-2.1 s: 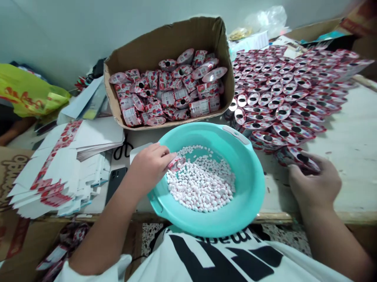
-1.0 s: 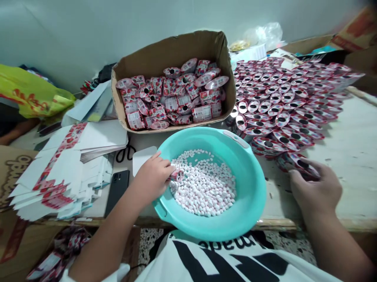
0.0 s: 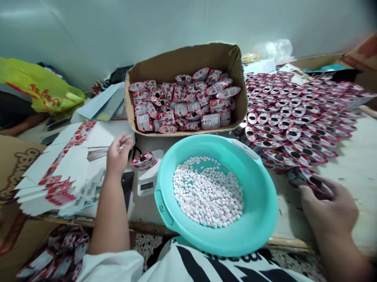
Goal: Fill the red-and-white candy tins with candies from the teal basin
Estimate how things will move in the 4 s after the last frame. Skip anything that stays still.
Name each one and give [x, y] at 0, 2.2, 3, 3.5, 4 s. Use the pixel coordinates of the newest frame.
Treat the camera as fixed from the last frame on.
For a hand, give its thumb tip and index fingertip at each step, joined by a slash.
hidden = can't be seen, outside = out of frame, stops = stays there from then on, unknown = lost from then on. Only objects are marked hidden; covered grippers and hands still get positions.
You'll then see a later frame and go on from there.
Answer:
red-and-white candy tin: [319, 187] [130, 209] [138, 207] [137, 207] [126, 210]
left hand: [136, 140]/[131, 133] [118, 214]/[125, 198] [131, 212]/[134, 199] [125, 211]/[130, 199] [111, 213]/[123, 198]
right hand: [302, 185]/[314, 175] [167, 159]/[172, 159] [141, 160]/[140, 160] [139, 160]/[136, 157] [151, 151]/[148, 149]

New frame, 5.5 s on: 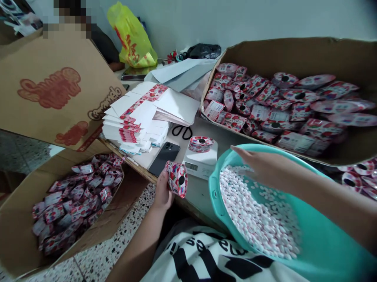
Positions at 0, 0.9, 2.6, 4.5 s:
left hand: [166, 170]/[170, 163] [167, 168]/[172, 165] [166, 169]/[174, 165] [177, 174]/[174, 164]
right hand: [241, 168]/[234, 147] [236, 192]/[235, 201] [212, 138]/[209, 137] [243, 168]/[237, 170]

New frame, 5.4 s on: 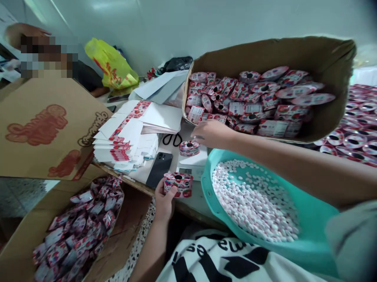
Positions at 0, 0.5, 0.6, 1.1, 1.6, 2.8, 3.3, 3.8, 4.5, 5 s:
red-and-white candy tin: [189, 148] [189, 148] [189, 148] [189, 148] [189, 148] [189, 148] [189, 148] [189, 148] [189, 148] [260, 176]
red-and-white candy tin: [178, 185] [174, 187] [170, 185] [172, 184] [172, 186] [172, 185] [194, 175] [224, 162] [297, 209] [289, 219]
left hand: [174, 185]/[170, 177] [168, 186]/[166, 179] [165, 184]/[164, 179] stops
right hand: [195, 139]/[193, 139] [203, 146]/[204, 151] [208, 146]/[207, 150] [210, 139]/[203, 143] [190, 142]/[188, 146] [211, 124]/[208, 128] outside outside [308, 217]/[294, 190] [303, 237]/[285, 206]

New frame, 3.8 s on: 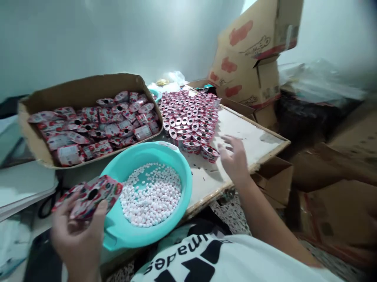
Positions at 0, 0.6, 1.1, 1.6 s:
red-and-white candy tin: [82, 197] [82, 197] [150, 173] [205, 155]
red-and-white candy tin: [90, 199] [156, 188] [152, 199] [165, 204]
left hand: [110, 200]/[78, 194] [102, 189]/[82, 172] unknown
right hand: [222, 144]/[220, 136] [159, 188]/[151, 176] [161, 204]/[150, 191] [173, 206]/[161, 199]

